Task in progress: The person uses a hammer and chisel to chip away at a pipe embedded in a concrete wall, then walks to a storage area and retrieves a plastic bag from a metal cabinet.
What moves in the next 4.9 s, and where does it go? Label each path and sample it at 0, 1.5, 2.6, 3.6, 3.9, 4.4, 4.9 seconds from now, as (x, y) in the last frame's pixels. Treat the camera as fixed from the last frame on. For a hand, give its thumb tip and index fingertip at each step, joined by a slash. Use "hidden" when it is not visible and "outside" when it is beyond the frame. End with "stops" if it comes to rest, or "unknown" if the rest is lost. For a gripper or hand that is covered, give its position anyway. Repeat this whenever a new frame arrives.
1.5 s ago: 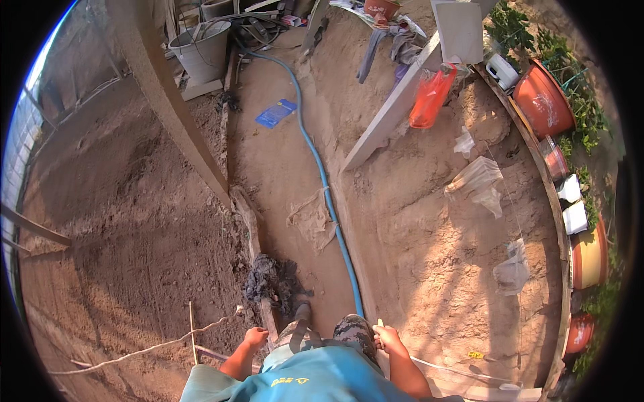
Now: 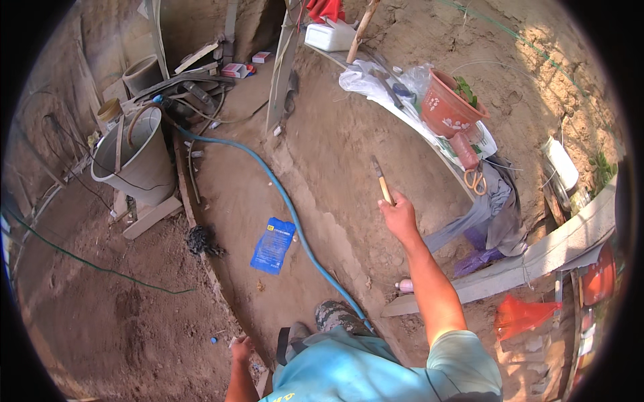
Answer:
left hand: (250, 338)/(252, 337) (193, 178)/(195, 182) (190, 134)/(190, 139) (209, 99)/(208, 101) (217, 90)/(215, 95) (218, 71)/(218, 74) (248, 57)/(248, 59)
right hand: (381, 202)/(385, 190) (266, 131)/(273, 133) (180, 21)/(179, 19) (260, 75)/(263, 77) (269, 76)/(270, 77) (271, 62)/(271, 59) (281, 63)/(282, 65)

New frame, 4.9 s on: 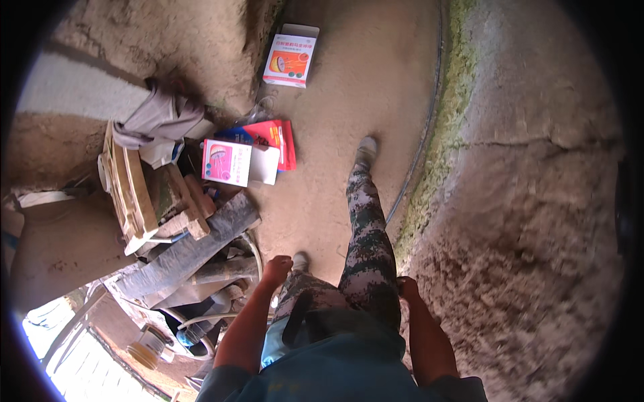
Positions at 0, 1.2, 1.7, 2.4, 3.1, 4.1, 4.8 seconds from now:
left hand: (290, 263)/(291, 265) outside outside unknown
right hand: (393, 287)/(394, 283) (456, 8)/(454, 12) unknown

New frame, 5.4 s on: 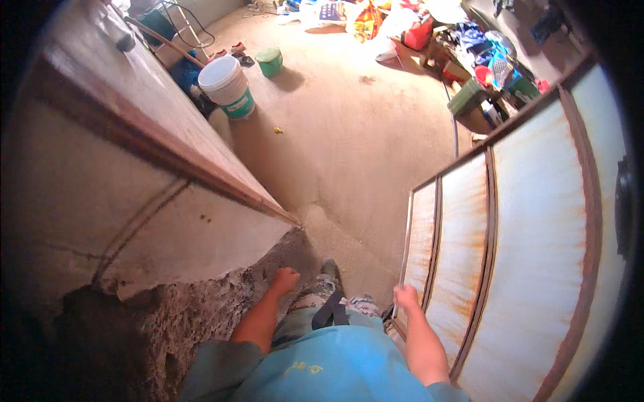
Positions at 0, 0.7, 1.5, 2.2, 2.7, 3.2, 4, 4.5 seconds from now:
left hand: (299, 275)/(295, 273) (302, 187)/(296, 189) (292, 54)/(290, 59) (286, 42)/(284, 49) (255, 16)/(253, 21) (250, 16)/(249, 20) (208, 16)/(205, 20) (185, 23)/(179, 26)
right hand: (396, 287)/(397, 290) (417, 151)/(418, 154) (397, 92)/(399, 96) (325, 4)/(326, 4) (320, 4)/(322, 5) outside outside (236, 2)/(236, 3)

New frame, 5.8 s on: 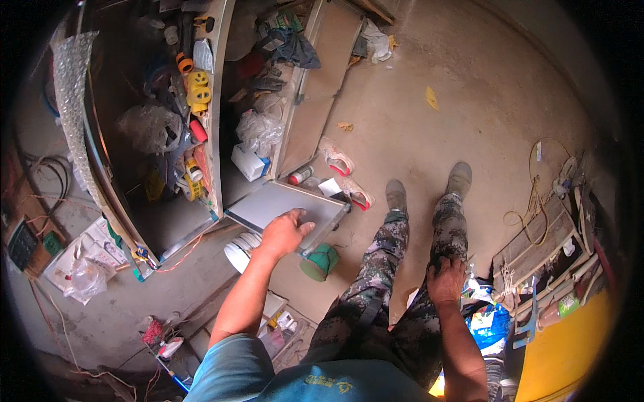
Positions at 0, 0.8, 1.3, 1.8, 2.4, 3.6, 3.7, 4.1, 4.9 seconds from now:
clear bag with folded gray garment: (173, 166) (173, 166) (173, 166) (173, 166) (162, 160) (204, 89) (203, 92) (181, 152) (169, 161)
crumpled translucent plastic bag: (151, 129) (151, 129) (151, 129) (151, 129) (138, 134) (138, 92) stops
large metal-framed cabinet door: (285, 214) (251, 225) stops
left hand: (312, 227)/(300, 214) (304, 160)/(299, 153) (210, 156)/(198, 155) (200, 154)/(191, 150) (201, 155)/(197, 154) (204, 153)/(192, 154) (204, 153)/(192, 153) (207, 154)/(188, 153) (206, 154)/(198, 155)

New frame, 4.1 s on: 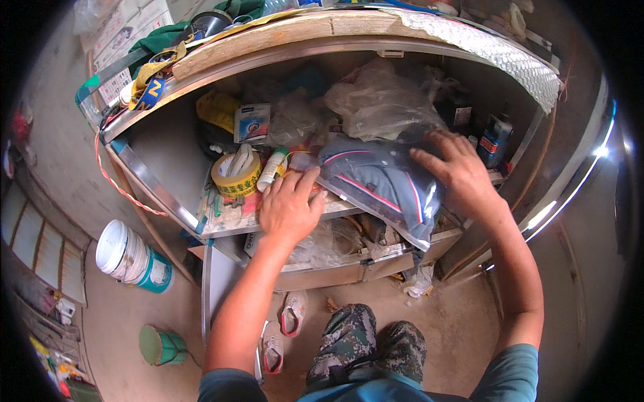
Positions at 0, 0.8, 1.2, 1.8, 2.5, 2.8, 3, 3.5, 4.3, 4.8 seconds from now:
clear bag with folded gray garment: (384, 184) (341, 155) (332, 159) (318, 152) (318, 152) (316, 146) (339, 149) (340, 142) (275, 138) (275, 138)
left hand: (319, 197)/(314, 169) (315, 196)/(308, 183) (315, 199)/(307, 188) (316, 198)/(313, 188) (319, 199)/(310, 193) (320, 196)/(307, 183) (319, 194)/(301, 165) (309, 192)/(300, 182) (294, 172)/(286, 161) (301, 176)/(291, 164)
right hand: (445, 170)/(423, 147) (377, 151)/(371, 137) (296, 142)/(282, 129) (292, 121)/(294, 118) (293, 129)/(294, 116) (315, 179)/(310, 144) (363, 175)/(348, 143) (328, 186)/(331, 166) (407, 322)/(410, 317) (390, 311)/(392, 305)

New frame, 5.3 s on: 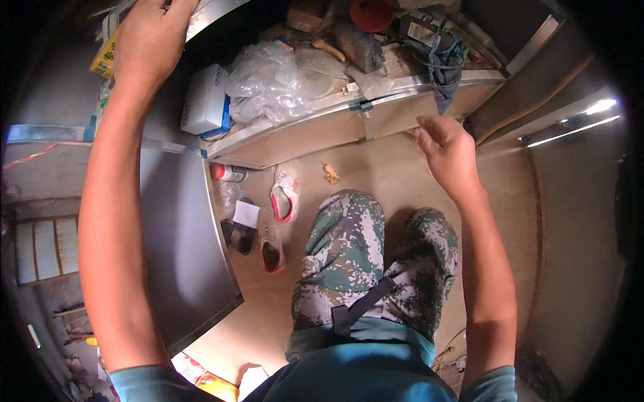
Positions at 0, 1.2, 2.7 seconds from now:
small metal-framed cabinet door: (418, 109) (418, 109) (450, 110)
right hand: (420, 131)/(423, 121) (497, 16)/(493, 14) (388, 135)/(410, 130)

